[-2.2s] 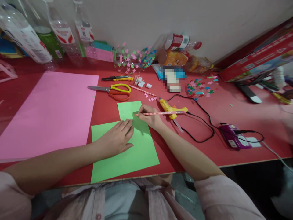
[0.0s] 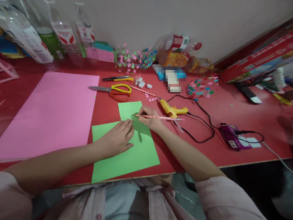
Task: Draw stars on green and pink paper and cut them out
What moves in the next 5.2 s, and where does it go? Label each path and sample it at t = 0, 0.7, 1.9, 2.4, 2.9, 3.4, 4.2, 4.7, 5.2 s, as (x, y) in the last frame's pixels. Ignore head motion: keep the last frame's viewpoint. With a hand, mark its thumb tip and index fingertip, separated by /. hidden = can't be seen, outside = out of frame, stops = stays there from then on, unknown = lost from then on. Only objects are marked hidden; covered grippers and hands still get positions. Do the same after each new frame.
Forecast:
pink patterned pencil: (160, 118) (164, 111) (163, 112) (163, 112) (165, 110) (165, 110) (162, 113) stops
right hand: (139, 116)/(141, 116) (143, 107)/(145, 110) (142, 112)/(144, 114) (142, 111)/(145, 113) (144, 113)/(146, 114) (143, 114)/(147, 114) (141, 113)/(143, 114) (142, 113)/(144, 114) (144, 112)/(146, 113)

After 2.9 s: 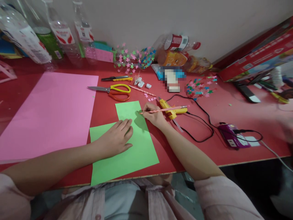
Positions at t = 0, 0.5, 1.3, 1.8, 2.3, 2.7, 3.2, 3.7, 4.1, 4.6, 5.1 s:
pink patterned pencil: (164, 110) (164, 110) (161, 113) (163, 114) (164, 113) (163, 115) (162, 116) (168, 114) (167, 113) (166, 114) (164, 115)
green paper sheet with a cut-out corner: (124, 145) (124, 145) (124, 145) (124, 145) (124, 145) (124, 145) (125, 145) (127, 144) (131, 142) (131, 143) (135, 143)
left hand: (131, 144)/(131, 128) (131, 144)/(131, 129) (131, 143)/(131, 128) (131, 144)/(131, 129) (131, 144)/(131, 128) (131, 144)/(131, 129) (131, 144)/(131, 129) (133, 147)/(135, 129) (134, 151)/(137, 133) (134, 154)/(138, 136) (130, 148)/(133, 135)
right hand: (143, 113)/(146, 114) (143, 113)/(146, 114) (140, 113)/(142, 114) (142, 113)/(144, 113) (144, 112)/(146, 113) (142, 114)/(143, 115) (141, 115)/(143, 116) (145, 104)/(147, 106) (144, 106)/(145, 107) (147, 104)/(147, 103) (141, 115)/(141, 113)

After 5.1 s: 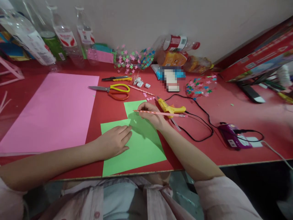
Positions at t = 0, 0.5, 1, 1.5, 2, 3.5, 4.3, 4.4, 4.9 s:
pink patterned pencil: (161, 114) (158, 113) (157, 116) (157, 116) (156, 116) (154, 117) (158, 117) stops
right hand: (138, 113)/(139, 111) (136, 116)/(138, 115) (135, 117)/(137, 119) (135, 117)/(137, 119) (135, 115)/(137, 117) (133, 117)/(136, 119) (137, 117)/(139, 118) stops

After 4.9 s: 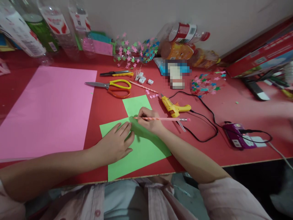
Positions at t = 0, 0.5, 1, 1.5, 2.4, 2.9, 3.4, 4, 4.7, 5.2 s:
pink patterned pencil: (162, 119) (161, 122) (167, 107) (167, 118) (163, 119) (163, 119) (164, 118) (166, 116) (163, 122) (161, 122)
right hand: (139, 118)/(141, 119) (137, 120)/(139, 122) (143, 104)/(145, 108) (141, 118)/(142, 117) (139, 117)/(141, 120) (139, 115)/(142, 117) (140, 116)/(143, 117) (142, 118)/(144, 118) (139, 117)/(141, 119) (137, 118)/(139, 119)

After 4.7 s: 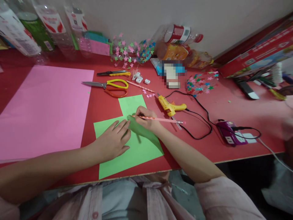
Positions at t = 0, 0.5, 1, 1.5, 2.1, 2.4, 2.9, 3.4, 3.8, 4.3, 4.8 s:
pink patterned pencil: (159, 120) (158, 121) (160, 123) (161, 122) (160, 125) (159, 126) (167, 111) (162, 115) stops
right hand: (136, 116)/(138, 118) (134, 116)/(137, 118) (137, 116)/(140, 118) (139, 116)/(141, 117) (137, 119)/(139, 120) (135, 119)/(138, 121) (143, 106)/(144, 110) (140, 115)/(140, 116) (139, 115)/(140, 117) (138, 113)/(140, 115) (139, 113)/(141, 114)

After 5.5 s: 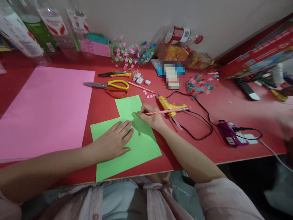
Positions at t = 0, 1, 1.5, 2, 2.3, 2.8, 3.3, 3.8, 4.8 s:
pink patterned pencil: (163, 112) (160, 117) (161, 118) (163, 118) (163, 118) (163, 119) (163, 118) (167, 114) (166, 113)

